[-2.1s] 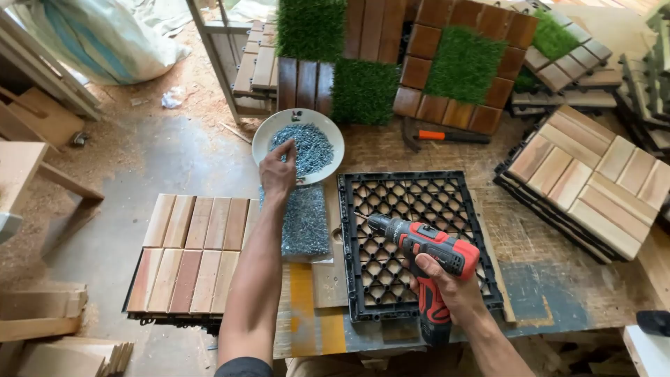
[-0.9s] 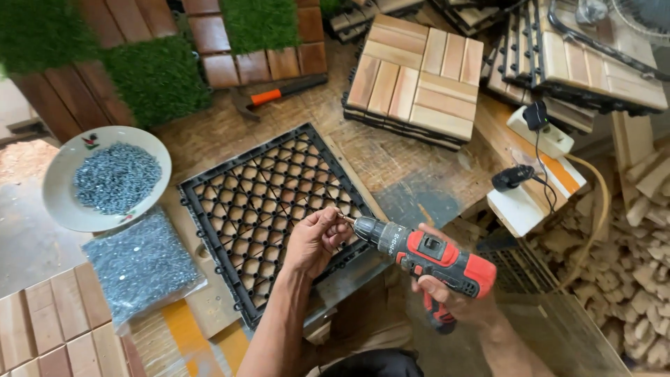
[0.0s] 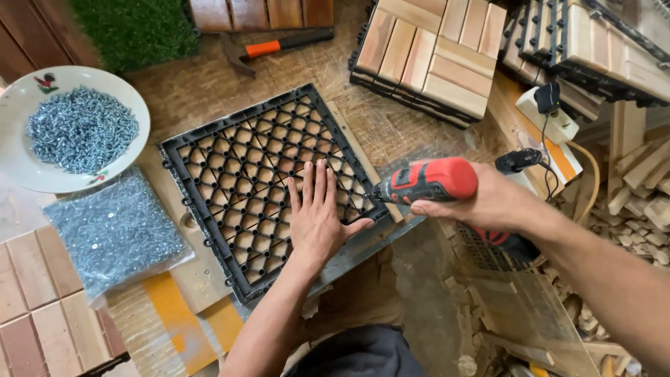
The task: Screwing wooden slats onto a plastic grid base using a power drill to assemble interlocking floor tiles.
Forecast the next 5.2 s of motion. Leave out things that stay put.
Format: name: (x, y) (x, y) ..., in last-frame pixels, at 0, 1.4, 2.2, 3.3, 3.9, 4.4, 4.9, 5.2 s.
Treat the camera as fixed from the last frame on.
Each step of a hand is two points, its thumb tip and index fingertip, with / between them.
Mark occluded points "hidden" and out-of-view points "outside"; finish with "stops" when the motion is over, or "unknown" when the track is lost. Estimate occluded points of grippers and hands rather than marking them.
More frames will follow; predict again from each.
red and black cordless drill: (434, 186) (454, 207) (473, 259) (436, 271) (442, 251) (397, 218) (353, 211) (341, 187)
handful of small silver screws: hidden hidden (75, 143) (305, 236) (268, 211) hidden hidden hidden
left hand: (374, 226)/(331, 172) (100, 148)/(86, 137) (65, 132)/(61, 128) (302, 216)/(308, 210) (269, 192)/(269, 181) (271, 201)/(290, 198) (320, 250)/(300, 230) (308, 230)/(287, 211)
right hand: (415, 216)/(413, 179) (433, 230)/(449, 225) (456, 276)/(448, 258) (415, 303)/(405, 277) (416, 270)/(417, 277) (372, 247)/(385, 175) (372, 211)/(346, 185) (361, 189)/(333, 161)

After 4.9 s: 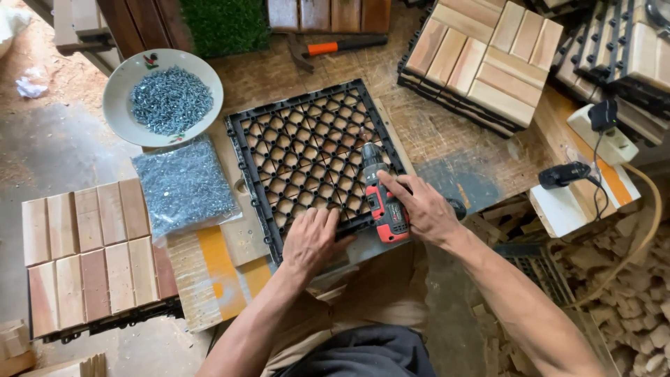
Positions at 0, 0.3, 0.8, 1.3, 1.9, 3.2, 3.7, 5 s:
red and black cordless drill: (385, 201) (376, 178) (451, 198) (454, 220) (453, 223) (406, 152) (399, 170) (436, 197)
handful of small silver screws: hidden hidden hidden (341, 193) (346, 199) hidden hidden (323, 198)
left hand: (349, 236)/(333, 213) (341, 216)/(324, 194) (317, 179)/(321, 162) (349, 171)/(355, 167) (348, 171)/(357, 178) (328, 175)/(329, 166) (327, 170)/(326, 165) (328, 161)/(338, 179)
right hand: (403, 205)/(381, 174) (395, 183)/(372, 152) (417, 219)/(439, 160) (436, 242)/(446, 178) (441, 237)/(445, 196) (381, 172)/(392, 159) (396, 200)/(369, 160) (410, 227)/(411, 171)

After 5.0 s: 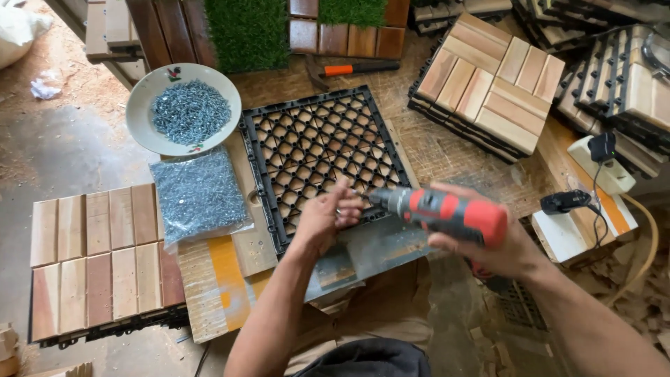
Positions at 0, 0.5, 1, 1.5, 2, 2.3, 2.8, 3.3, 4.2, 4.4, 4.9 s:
red and black cordless drill: (452, 218) (417, 190) (398, 180) (395, 198) (425, 216) (428, 223) (426, 231) (422, 230) (390, 197) (378, 197) (364, 197)
handful of small silver screws: (338, 213) hidden hidden hidden (315, 216) (320, 218) (323, 221) (321, 221) hidden hidden hidden
left hand: (345, 177)/(353, 195) (319, 196)/(321, 185) (318, 196)/(319, 185) (316, 195)/(316, 185) (313, 184)/(322, 189) (322, 187)/(329, 195) (317, 187)/(330, 193) (315, 189)/(327, 194) (282, 197)/(289, 194) (281, 213)/(288, 190) (287, 194)/(291, 194)
right hand: (426, 246)/(429, 191) (387, 215)/(400, 201) (375, 204)/(385, 187) (381, 231)/(370, 185) (403, 235)/(407, 230) (404, 250)/(402, 197) (401, 262)/(399, 209) (401, 264)/(399, 216) (366, 229)/(383, 215) (355, 223)/(359, 186) (360, 231)/(342, 188)

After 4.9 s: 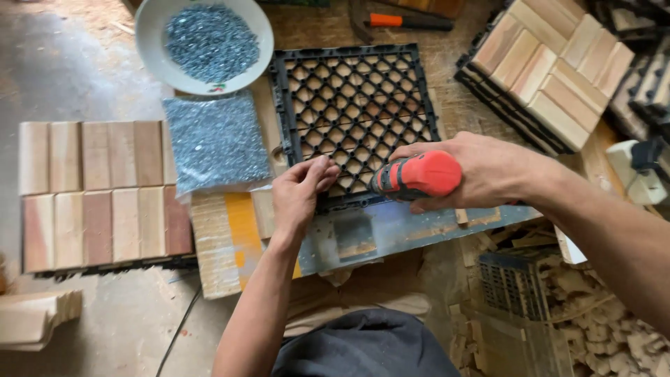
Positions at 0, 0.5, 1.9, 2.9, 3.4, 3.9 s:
red and black cordless drill: (421, 176) (466, 196) (436, 229) (452, 220) (417, 189) (373, 177)
left hand: (324, 158)/(326, 158) (322, 160)/(325, 166) (329, 159)/(338, 147) (330, 168)/(350, 173) (276, 196)/(279, 179) (273, 195)/(274, 176)
right hand: (413, 213)/(393, 161) (441, 226)/(438, 180) (411, 247)/(428, 193) (427, 239)/(442, 182) (388, 218)/(405, 216) (340, 218)/(338, 168)

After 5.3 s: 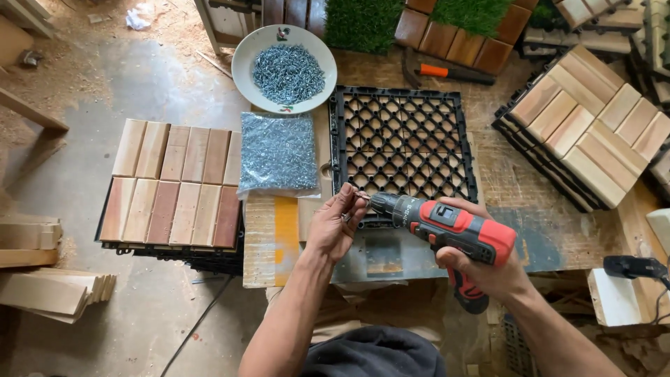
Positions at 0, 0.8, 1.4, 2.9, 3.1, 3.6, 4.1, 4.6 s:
red and black cordless drill: (459, 230) (433, 178) (395, 145) (458, 205) (456, 203) (458, 186) (404, 133) (377, 121)
handful of small silver screws: (344, 217) (319, 223) hidden (344, 196) (348, 193) (329, 203) (310, 204) hidden
left hand: (348, 188)/(355, 189) (324, 219)/(326, 189) (313, 209)/(310, 179) (347, 163)/(353, 161) (351, 160)/(358, 157) (340, 189)/(339, 168) (315, 194)/(318, 175) (326, 205)/(332, 174)
right hand: (440, 257)/(445, 203) (412, 196)/(415, 151) (371, 176)/(370, 151) (427, 230)/(436, 170) (426, 228)/(434, 173) (423, 207)/(423, 188) (372, 151)/(380, 135) (348, 159)/(360, 133)

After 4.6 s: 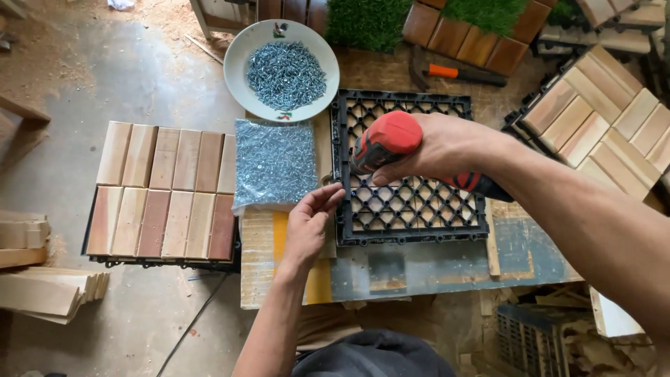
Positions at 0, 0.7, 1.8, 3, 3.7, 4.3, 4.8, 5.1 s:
red and black cordless drill: (389, 143) (481, 197) (466, 234) (424, 135) (421, 129) (462, 146) (458, 163) (447, 161)
left hand: (328, 219)/(335, 185) (330, 198)/(328, 191) (353, 178)/(358, 175) (307, 115)/(305, 114) (351, 160)/(359, 134) (360, 150)/(363, 134) (370, 170)/(372, 144) (366, 162)/(362, 140)
right hand: (357, 188)/(369, 153) (444, 217)/(454, 213) (453, 254)/(447, 246) (395, 143)/(408, 136) (389, 152)/(398, 137) (433, 170)/(435, 157) (436, 194)/(439, 183) (424, 191)/(420, 157)

